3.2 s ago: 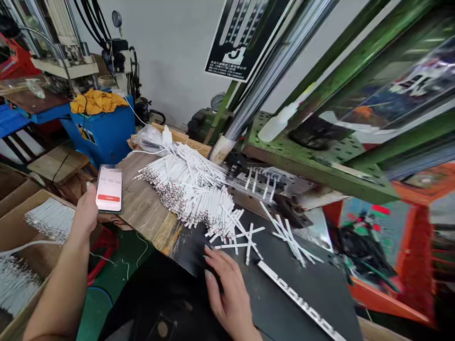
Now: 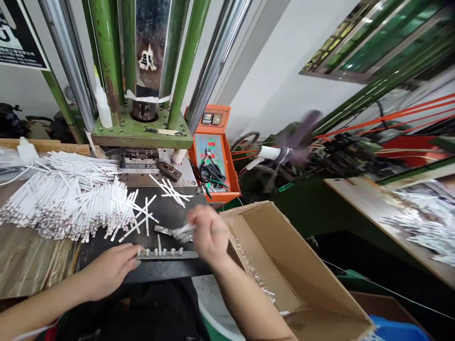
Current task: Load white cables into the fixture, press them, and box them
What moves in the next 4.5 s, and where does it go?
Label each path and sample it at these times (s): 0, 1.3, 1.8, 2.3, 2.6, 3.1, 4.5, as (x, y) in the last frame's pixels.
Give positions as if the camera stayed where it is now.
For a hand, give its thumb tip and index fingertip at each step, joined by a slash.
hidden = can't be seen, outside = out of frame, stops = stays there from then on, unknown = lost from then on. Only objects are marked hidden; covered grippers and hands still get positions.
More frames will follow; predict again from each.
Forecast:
slotted metal fixture bar: (167, 254) (156, 260) (159, 265) stops
slotted metal fixture bar: (178, 235) (151, 250) (159, 256) (159, 256) (159, 256) (159, 256) (156, 250)
short white cable: hidden hidden hidden (116, 231) (123, 231) (142, 250) (152, 263)
short white cable: hidden hidden hidden (187, 218) (198, 224) (182, 244) (177, 260)
left hand: (135, 255)/(146, 251) (126, 255)/(126, 256) (129, 251)/(132, 247) (117, 242)/(113, 248) (128, 245)/(132, 243) (147, 250)/(149, 252) (141, 247)/(152, 246)
right hand: (184, 207)/(172, 220) (159, 238)/(158, 233) (155, 232)/(154, 232) (202, 224)/(195, 230) (182, 237)/(182, 240) (167, 245)/(164, 252) (169, 247)/(166, 254)

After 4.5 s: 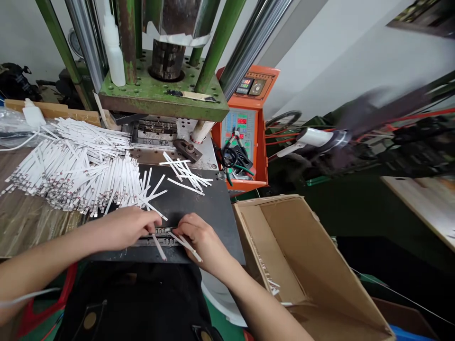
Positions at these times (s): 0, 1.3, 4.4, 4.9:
slotted metal fixture bar: (162, 231) (167, 227) (155, 140) (155, 140)
short white cable: (159, 246) (149, 237) hidden hidden
short white cable: (186, 246) (189, 222) hidden hidden
left hand: (147, 229)/(159, 228) (140, 227)/(145, 232) unknown
right hand: (178, 232)/(174, 239) (186, 228)/(182, 225) (205, 254)/(205, 245) (168, 259)/(159, 254)

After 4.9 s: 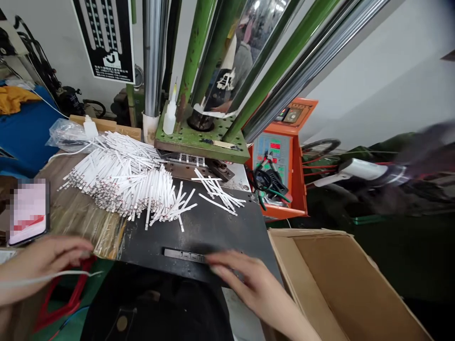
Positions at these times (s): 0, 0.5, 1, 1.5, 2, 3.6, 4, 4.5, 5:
slotted metal fixture bar: (193, 257) (193, 257) (193, 257) (207, 255) (206, 252) (185, 241) (188, 247) (191, 251) (195, 254)
short white cable: hidden hidden (131, 182) (188, 248) hidden (155, 239) (158, 245) (162, 245) (156, 246)
short white cable: hidden hidden (199, 211) (250, 287) hidden (224, 267) (219, 270) (219, 270) (225, 272)
short white cable: hidden hidden hidden hidden (206, 266) (186, 262) stops
short white cable: hidden hidden hidden hidden (224, 273) (201, 268) stops
left hand: (88, 253)/(99, 246) (118, 178)/(137, 184) (129, 197)/(133, 182) (198, 250)/(206, 256) (192, 251)/(196, 256) (171, 240)/(166, 239) (170, 245)/(165, 245) (170, 250)/(179, 242) (174, 240)/(188, 248)
right hand: (209, 270)/(198, 264) (139, 233)/(141, 233) (203, 235)/(195, 216) (225, 262)/(219, 269) (220, 256)/(215, 253) (212, 253)/(208, 256) (211, 257)/(203, 255) (210, 259)/(202, 253) (201, 236)/(191, 230)

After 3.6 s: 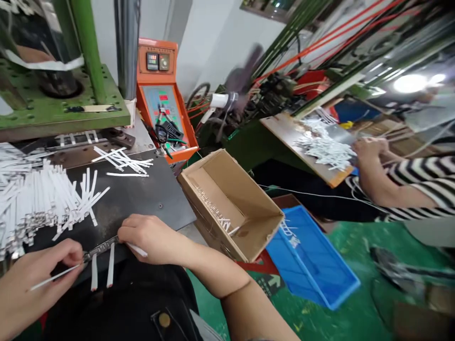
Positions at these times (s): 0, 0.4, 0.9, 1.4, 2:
slotted metal fixture bar: (102, 248) (103, 254) (104, 259) (84, 274) (84, 274)
short white cable: (55, 277) (65, 279) (67, 277) (21, 308) (19, 306)
short white cable: (138, 250) (132, 258) (132, 257) (123, 266) (123, 266)
left hand: (81, 261)/(76, 263) (82, 267)/(77, 270) (80, 275)/(91, 256) (58, 275)/(74, 274) (58, 271)/(71, 272)
right hand: (128, 242)/(124, 248) (128, 247)/(117, 252) (127, 249)/(117, 251) (89, 248)/(80, 246) (76, 247)/(80, 250)

